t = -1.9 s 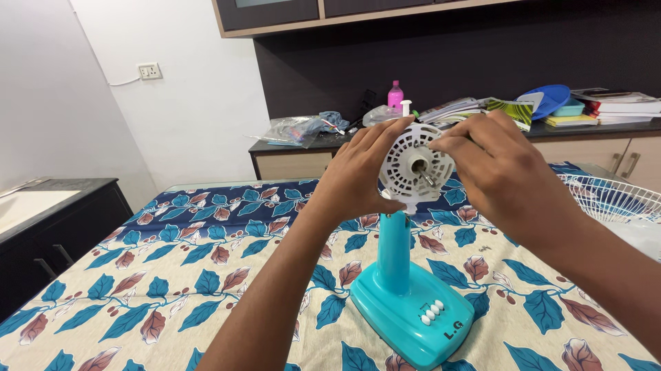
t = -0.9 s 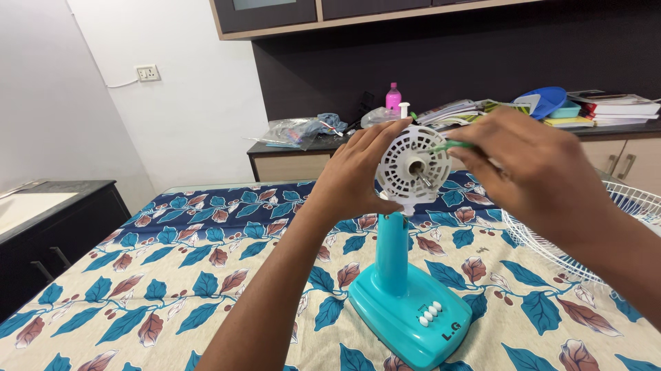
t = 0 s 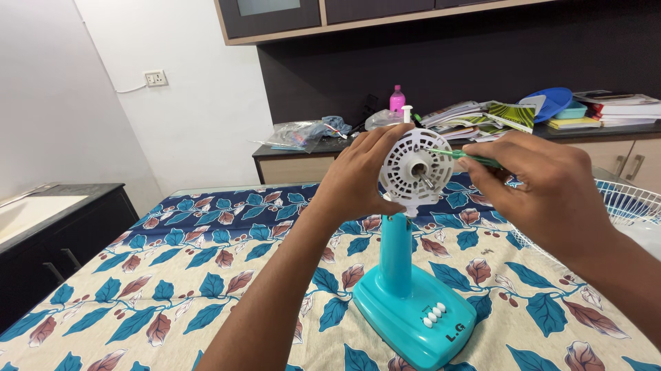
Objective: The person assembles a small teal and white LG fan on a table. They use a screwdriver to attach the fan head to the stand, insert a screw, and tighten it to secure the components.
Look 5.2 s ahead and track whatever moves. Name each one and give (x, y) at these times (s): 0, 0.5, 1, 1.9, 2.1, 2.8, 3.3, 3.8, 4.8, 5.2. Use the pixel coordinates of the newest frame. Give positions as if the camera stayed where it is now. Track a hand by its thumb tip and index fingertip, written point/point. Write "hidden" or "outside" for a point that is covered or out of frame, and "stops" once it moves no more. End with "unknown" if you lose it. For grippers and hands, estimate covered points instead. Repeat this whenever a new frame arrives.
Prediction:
green screwdriver: (465, 156) (457, 158) (445, 160) (443, 159) (448, 160) (439, 154) (438, 154) (440, 158) (531, 255) (508, 297)
right hand: (471, 170)/(470, 152) (462, 176)/(462, 158) (454, 182)/(465, 164) (447, 186)/(456, 155) (452, 181)/(457, 150) (465, 180)/(450, 153) (466, 180)/(448, 154) (445, 180)/(449, 154) (510, 253)/(512, 249) (493, 260)/(491, 254)

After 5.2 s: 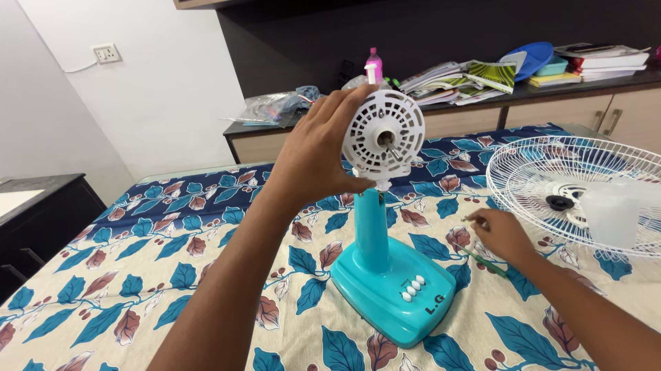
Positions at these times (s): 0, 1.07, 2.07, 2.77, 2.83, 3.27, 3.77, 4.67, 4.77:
small metal screw: hidden hidden hidden hidden (451, 233) (436, 199) (423, 153) (405, 136) (404, 137)
right hand: (474, 227)/(472, 221) (461, 230)/(457, 219) (454, 239)/(457, 237) (454, 240)/(454, 238) (452, 237)/(449, 230) (437, 203)/(435, 202) (429, 160)/(429, 147) (408, 142)/(411, 133) (408, 142)/(411, 133)

